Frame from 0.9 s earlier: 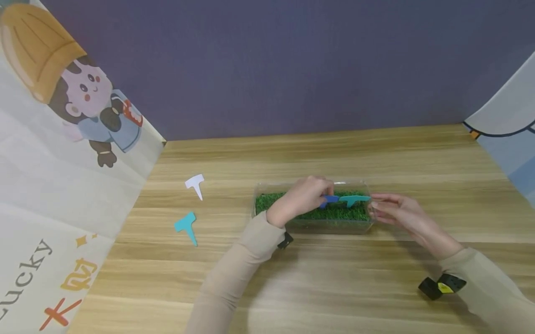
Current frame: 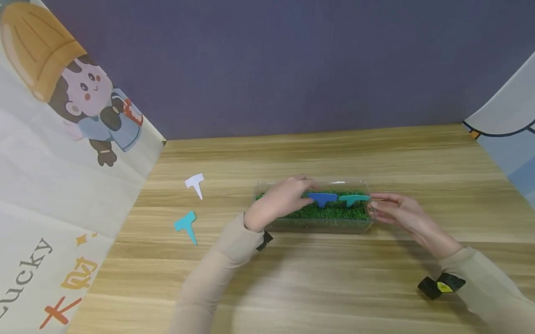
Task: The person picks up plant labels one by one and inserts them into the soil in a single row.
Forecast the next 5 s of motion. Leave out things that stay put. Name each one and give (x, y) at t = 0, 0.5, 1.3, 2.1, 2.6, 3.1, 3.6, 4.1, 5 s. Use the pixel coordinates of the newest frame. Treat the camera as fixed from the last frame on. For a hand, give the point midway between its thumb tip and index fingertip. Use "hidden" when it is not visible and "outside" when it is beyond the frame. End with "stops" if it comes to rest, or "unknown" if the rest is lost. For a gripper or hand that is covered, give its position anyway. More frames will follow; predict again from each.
left hand: (319, 197) (298, 196) (259, 196) (218, 201) (202, 206) (194, 209) (192, 211) (193, 214) (191, 217)

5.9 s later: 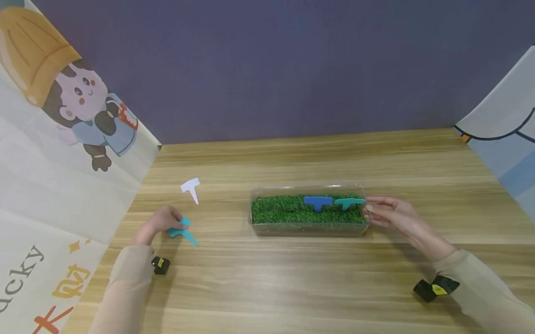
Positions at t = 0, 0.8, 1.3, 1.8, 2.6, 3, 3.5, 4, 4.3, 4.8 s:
teal plant label: (182, 230) (186, 221) (196, 211) (206, 204) (224, 192) (237, 187) (257, 187) (271, 189) (277, 190) (284, 194)
left hand: (183, 227) (185, 213) (196, 203) (208, 196) (228, 184) (240, 180) (262, 182) (276, 183) (282, 185) (291, 189)

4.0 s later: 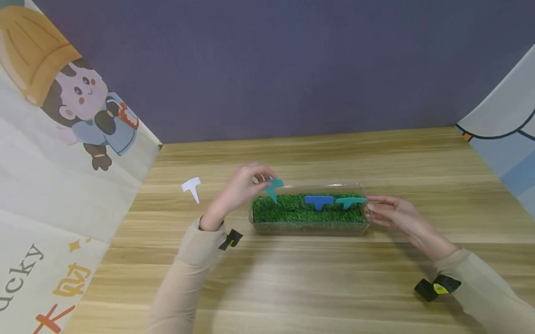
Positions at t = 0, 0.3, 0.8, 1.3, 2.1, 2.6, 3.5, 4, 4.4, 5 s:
teal plant label: (272, 188) (278, 189) (285, 193) (290, 198) (291, 201) stops
left hand: (277, 182) (283, 184) (292, 188) (296, 193) (299, 198) (300, 199) (301, 200) (302, 201) (293, 201) (270, 194)

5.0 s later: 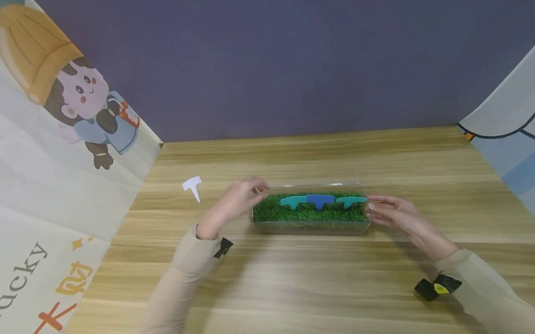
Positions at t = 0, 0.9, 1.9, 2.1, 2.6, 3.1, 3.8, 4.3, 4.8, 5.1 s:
left hand: (270, 193) (227, 182) (203, 178) (201, 178) (195, 180) (193, 180) (195, 184) (194, 183) (190, 181) (188, 178)

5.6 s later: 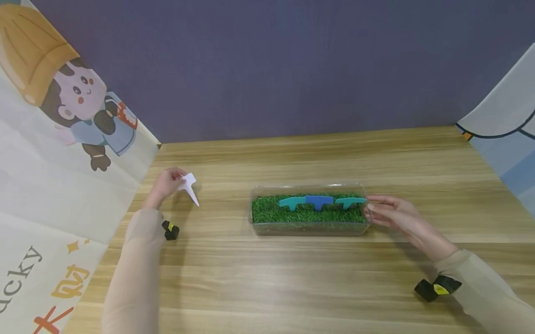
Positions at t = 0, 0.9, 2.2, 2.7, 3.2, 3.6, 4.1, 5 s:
white plant label: (187, 185) (201, 181) (239, 175) (253, 183) (263, 192) (267, 196) (269, 200) hidden
left hand: (184, 178) (197, 175) (238, 172) (254, 180) (265, 189) (268, 194) (271, 198) unknown

